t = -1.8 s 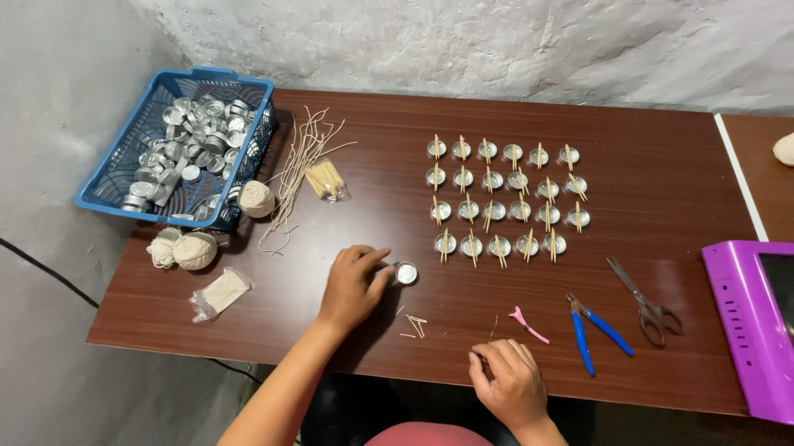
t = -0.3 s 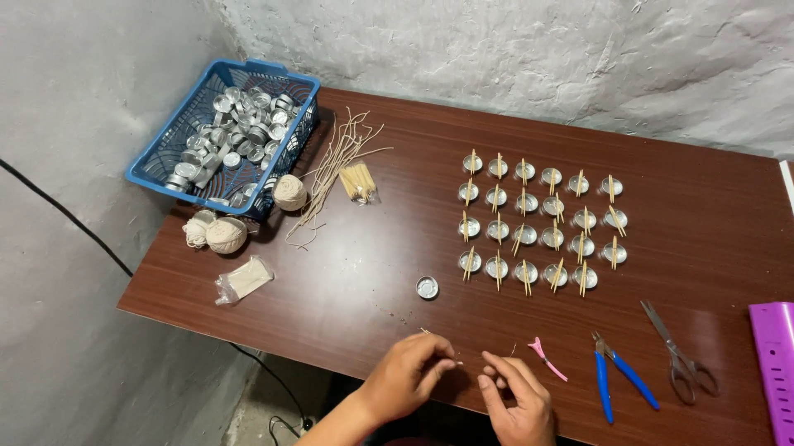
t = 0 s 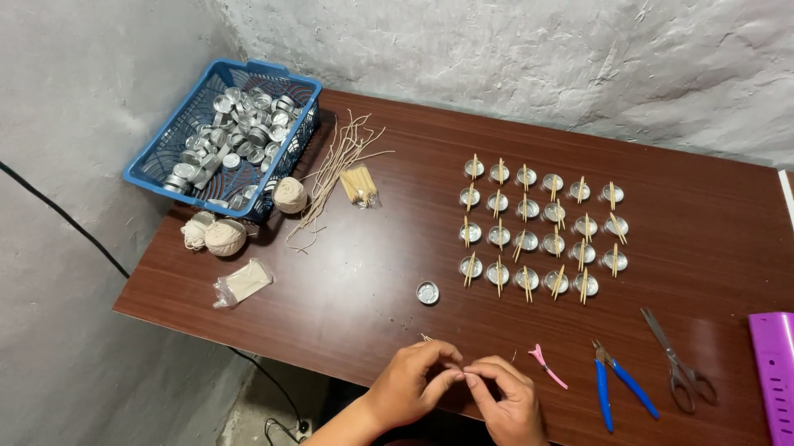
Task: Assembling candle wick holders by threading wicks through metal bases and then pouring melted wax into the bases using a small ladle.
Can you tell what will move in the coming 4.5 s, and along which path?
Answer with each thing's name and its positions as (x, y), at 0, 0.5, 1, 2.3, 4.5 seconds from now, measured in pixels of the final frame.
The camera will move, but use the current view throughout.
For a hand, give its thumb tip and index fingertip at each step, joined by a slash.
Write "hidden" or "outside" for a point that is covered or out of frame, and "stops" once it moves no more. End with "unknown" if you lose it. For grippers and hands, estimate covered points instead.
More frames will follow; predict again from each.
short white wick piece: (463, 372) (476, 361) (472, 361) (470, 359) (477, 360)
left hand: (461, 374)/(458, 363) (354, 206)/(359, 203) (369, 200)/(374, 190) (362, 200)/(374, 191) outside
right hand: (468, 375)/(463, 373) (482, 362)/(478, 362) (478, 363)/(474, 363) (475, 362)/(472, 361) (484, 363)/(479, 363)

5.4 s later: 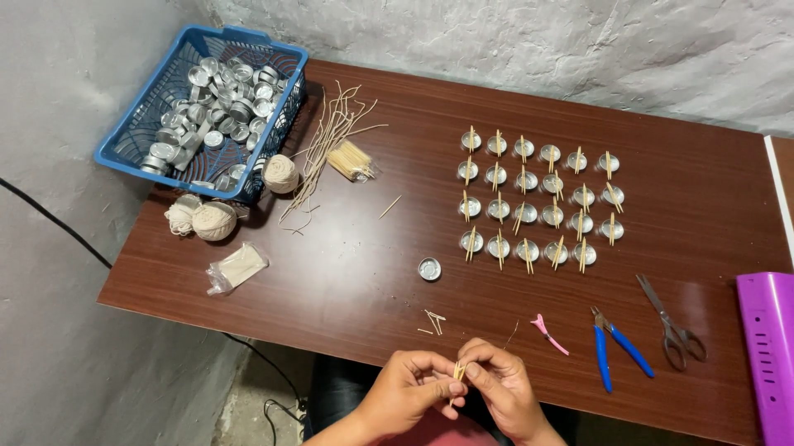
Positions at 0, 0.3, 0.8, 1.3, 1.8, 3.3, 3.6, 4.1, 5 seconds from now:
pair of wooden toothpicks: (457, 375) (455, 373) (456, 369) (455, 370) (458, 359) (470, 356) (471, 355) (470, 358) (470, 332)
left hand: (462, 386)/(463, 381) (461, 382)/(453, 376) (458, 377)/(455, 373) (459, 375)/(454, 369) (460, 365)/(453, 361) (470, 362)/(469, 371) (470, 365)/(469, 371) (470, 365)/(469, 373) (472, 331)/(469, 330)
right hand: (468, 364)/(460, 371) (463, 367)/(457, 374) (460, 368)/(451, 366) (463, 368)/(449, 358) (467, 354)/(457, 354) (476, 356)/(466, 347) (475, 360)/(473, 334) (476, 360)/(476, 329) (477, 332)/(474, 329)

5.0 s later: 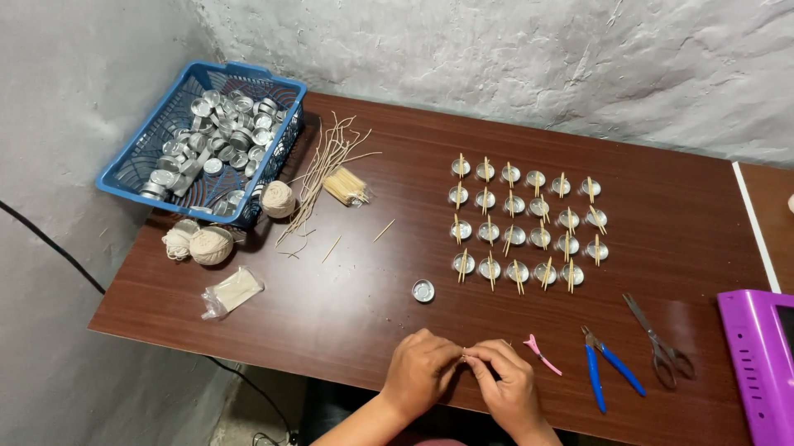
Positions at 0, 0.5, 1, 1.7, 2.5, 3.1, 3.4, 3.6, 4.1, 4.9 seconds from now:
pair of wooden toothpicks: (462, 357) (464, 365) (466, 374) (448, 367) (439, 368) (435, 371) (438, 370) (442, 367) (452, 385) (468, 392)
thin piece of wire: (506, 353) (506, 353) (506, 353) (506, 353) hidden hidden hidden (516, 423) (511, 406) (474, 392)
left hand: (463, 356)/(460, 355) (460, 356)/(456, 358) (467, 381)/(466, 391) (448, 377)/(448, 385) (440, 377)/(439, 388) (436, 380)/(435, 389) (439, 380)/(439, 391) (444, 378)/(444, 387) (457, 391)/(458, 401) (463, 403)/(464, 388)
right hand: (468, 357)/(465, 354) (469, 354)/(464, 354) (474, 373)/(462, 357) (521, 359)/(515, 346) (512, 347)/(516, 354) (530, 400)/(521, 371) (520, 422)/(529, 398) (521, 422)/(527, 404) (512, 407)/(509, 402) (470, 390)/(466, 395)

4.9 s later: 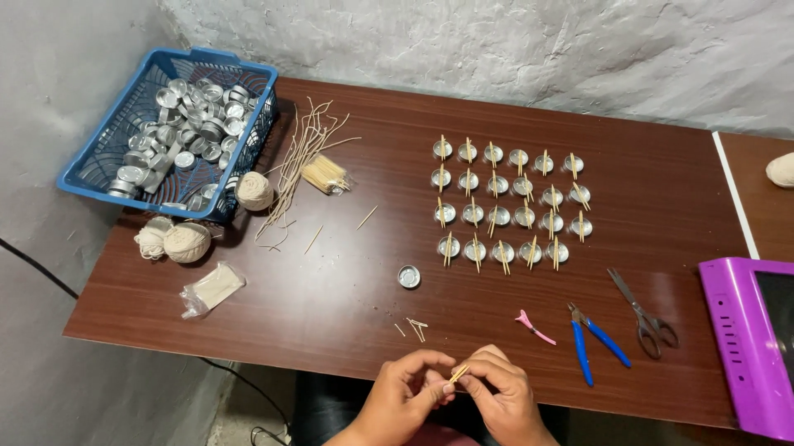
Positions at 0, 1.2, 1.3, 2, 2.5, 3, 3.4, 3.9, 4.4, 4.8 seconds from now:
pair of wooden toothpicks: (457, 375) (454, 380) (460, 386) (450, 376) (447, 384) (457, 392) (455, 381) stops
thin piece of wire: (462, 375) hidden hidden (456, 390) hidden hidden hidden hidden hidden hidden
left hand: (452, 386)/(453, 371) (447, 386)/(458, 381) (445, 392)/(461, 388) (445, 384)/(451, 377) (445, 386)/(451, 382) (440, 395)/(452, 392) (433, 388)/(450, 380) (440, 387)/(450, 381) (443, 386)/(452, 382) (449, 392)/(455, 384)
right hand: (458, 374)/(454, 379) (462, 377)/(461, 377) (463, 380)/(465, 386) (459, 376)/(459, 384) (461, 384)/(453, 378) (458, 384)/(462, 396) (462, 375)/(458, 371) (459, 383)/(454, 381) (454, 378)/(451, 365) (461, 380)/(462, 369)

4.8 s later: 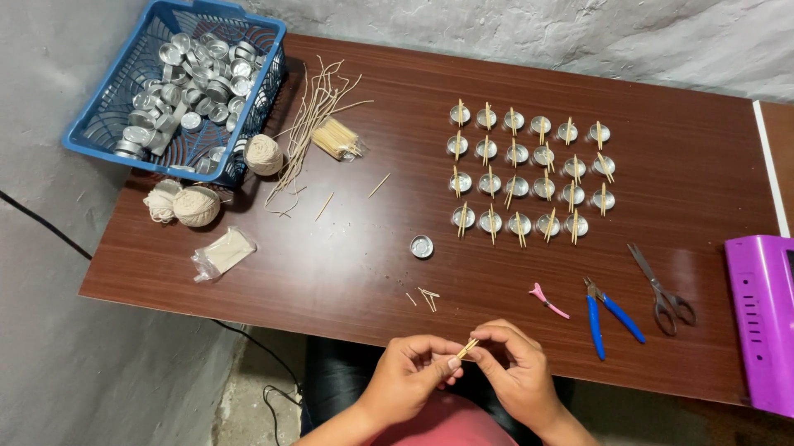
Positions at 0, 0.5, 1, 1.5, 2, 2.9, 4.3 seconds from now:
left hand: (460, 361)/(466, 353) (462, 371)/(452, 360) (462, 369)/(454, 363) (462, 367)/(453, 356) (460, 366)/(448, 360) (462, 367)/(467, 357) (463, 370)/(471, 361)
right hand: (471, 349)/(473, 339) (476, 362)/(469, 343) (467, 362)/(463, 369) (471, 358)/(466, 361) (464, 361)/(461, 369) (477, 350)/(474, 355) (480, 355)/(475, 359)

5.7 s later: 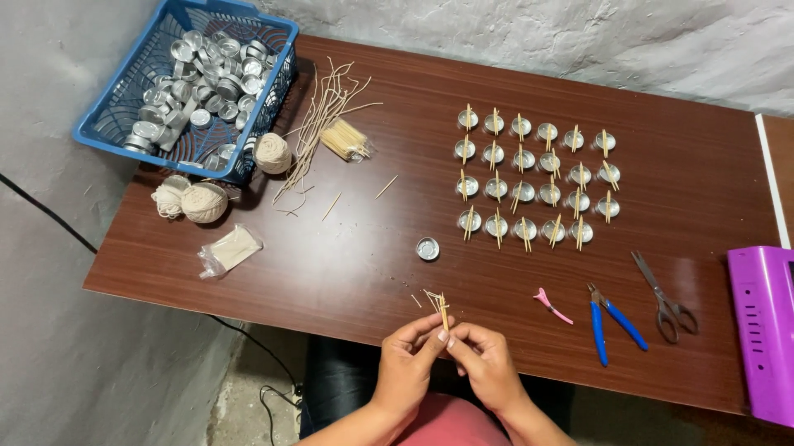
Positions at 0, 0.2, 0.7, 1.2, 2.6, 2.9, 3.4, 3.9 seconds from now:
small round metal candle cup: (427, 249) (427, 249) (427, 249) (427, 249) (576, 242) (605, 233) stops
pair of wooden toothpicks: (444, 316) (446, 274) (431, 253) (427, 249) (575, 240) (616, 237) (620, 243) (618, 246)
short white wick piece: (444, 306) (446, 264) (428, 248) (426, 247) hidden hidden hidden hidden
left hand: (447, 334)/(447, 316) (429, 320)/(427, 305) (416, 320)/(413, 312) (417, 324)/(413, 318) (420, 331)/(418, 327) stops
right hand: (445, 336)/(444, 350) (446, 297)/(445, 311) (435, 271)/(433, 286) (429, 269)/(435, 287) (564, 248)/(581, 238) (597, 240)/(615, 230) (601, 242)/(621, 230) (621, 255)/(622, 250)

